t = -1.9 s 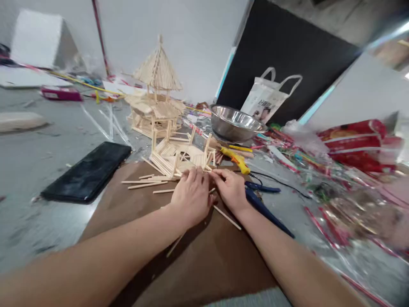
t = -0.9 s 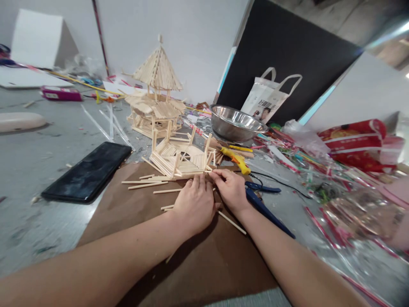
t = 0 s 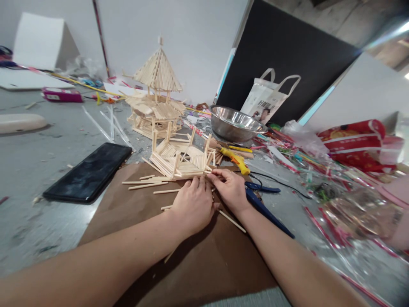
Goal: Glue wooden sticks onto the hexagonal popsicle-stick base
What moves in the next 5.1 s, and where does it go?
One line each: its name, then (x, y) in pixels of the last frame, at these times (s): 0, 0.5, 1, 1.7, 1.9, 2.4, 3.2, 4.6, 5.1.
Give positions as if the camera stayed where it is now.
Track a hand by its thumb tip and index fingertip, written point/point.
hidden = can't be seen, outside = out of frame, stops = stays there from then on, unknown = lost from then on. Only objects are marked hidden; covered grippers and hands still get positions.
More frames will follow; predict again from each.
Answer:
left hand: (218, 202)/(211, 181) (217, 201)/(213, 178) (217, 198)/(209, 177) (216, 198)/(208, 179) (216, 198)/(208, 180) (216, 198)/(207, 180) (216, 197)/(208, 176) (215, 194)/(208, 173) (216, 194)/(208, 172)

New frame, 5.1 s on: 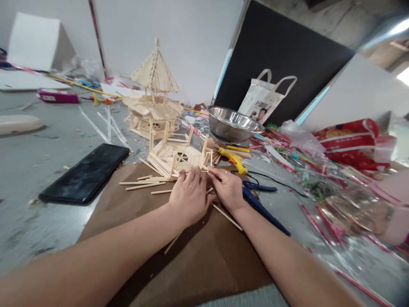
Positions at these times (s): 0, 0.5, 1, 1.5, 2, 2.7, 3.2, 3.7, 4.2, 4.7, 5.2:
thin wooden stick: (228, 217) (228, 217) (228, 217) (228, 217) (228, 217) (228, 217) (228, 217) (228, 217) (227, 219) (211, 194) (200, 189)
right hand: (211, 174)/(206, 167) (211, 174)/(206, 167) (211, 174)/(206, 168) (210, 173)/(206, 167) (211, 174)/(206, 168) (210, 174)/(207, 165) (220, 174)/(215, 172) (219, 203)/(217, 205) (226, 215)/(226, 214) (215, 202)/(213, 203) (207, 186)/(205, 186)

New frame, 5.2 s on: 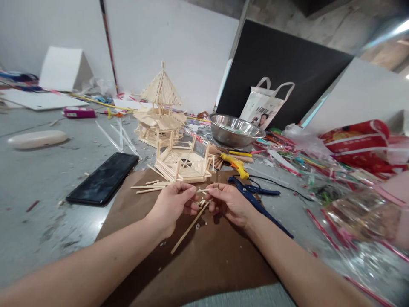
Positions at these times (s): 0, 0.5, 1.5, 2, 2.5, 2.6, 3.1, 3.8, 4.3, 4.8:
thin wooden stick: (203, 191) (199, 186) (197, 187) (199, 190) (208, 186) (211, 192) (234, 214) (225, 209) (220, 203) (215, 204)
left hand: (197, 188)/(194, 191) (197, 190)/(197, 192) (197, 190)/(198, 191) (204, 192)/(205, 193) (178, 188)/(174, 194) (175, 191)/(172, 196) (178, 193)/(168, 198) (141, 139)/(139, 134) (152, 181)/(150, 185) (146, 183)/(145, 185)
right hand: (209, 189)/(208, 190) (207, 179)/(206, 182) (204, 174)/(203, 180) (205, 178)/(204, 182) (210, 182)/(215, 186) (213, 184)/(218, 188) (226, 204)/(230, 205) (218, 199)/(224, 204) (211, 192)/(217, 196) (211, 194)/(215, 195)

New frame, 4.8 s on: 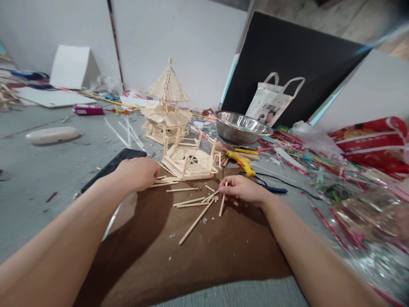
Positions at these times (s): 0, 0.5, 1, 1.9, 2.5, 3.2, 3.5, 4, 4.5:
thin wooden stick: (223, 200) (221, 202) (208, 198) (207, 193) (207, 192) (205, 182) (202, 178) stops
thin wooden stick: (161, 182) (169, 184) (206, 186) (202, 195) (202, 195) (180, 197) (186, 203) stops
left hand: (155, 178)/(154, 180) (156, 186)/(157, 188) (200, 197)/(196, 198) (205, 207)/(199, 210) (205, 207)/(203, 212) (180, 200)/(175, 204) (195, 184)/(188, 189) (199, 178)/(191, 189) (201, 179)/(192, 190)
right hand: (219, 190)/(222, 192) (217, 192)/(219, 191) (210, 187)/(209, 184) (203, 198)/(206, 198) (202, 198)/(207, 199) (215, 181)/(212, 180) (214, 176)/(210, 178) (209, 178)/(205, 178) (209, 175)/(206, 177)

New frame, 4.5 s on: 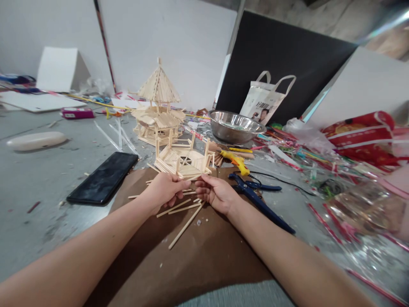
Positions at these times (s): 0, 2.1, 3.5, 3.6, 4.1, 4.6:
yellow hot glue gun: (235, 160) hidden (242, 182) stops
thin wooden stick: (193, 179) (196, 199) (192, 187) stops
left hand: (193, 181)/(184, 192) (205, 187)/(204, 196) (200, 185)/(195, 196) (200, 185)/(195, 196) (200, 183)/(196, 196) (199, 187)/(198, 189)

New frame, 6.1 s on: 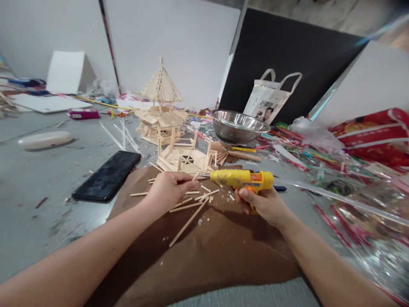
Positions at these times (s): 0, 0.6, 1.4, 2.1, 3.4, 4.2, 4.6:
yellow hot glue gun: (245, 179) (245, 180) (242, 183) (241, 182) (237, 184) (249, 179) (247, 179)
thin wooden stick: (191, 182) (190, 177) (186, 172) (186, 172) (186, 172) (188, 180) (190, 183)
left hand: (198, 183)/(197, 185) (190, 167)/(186, 175) (182, 160)/(184, 164) (181, 159)/(183, 162) (180, 159)/(183, 162) (194, 184)/(193, 187) (193, 183)/(189, 187)
right hand: (239, 189)/(240, 192) (241, 190)/(239, 193) (237, 195)/(240, 199) (236, 194)/(239, 199) (231, 197)/(237, 202) (247, 190)/(247, 200) (243, 191)/(243, 198)

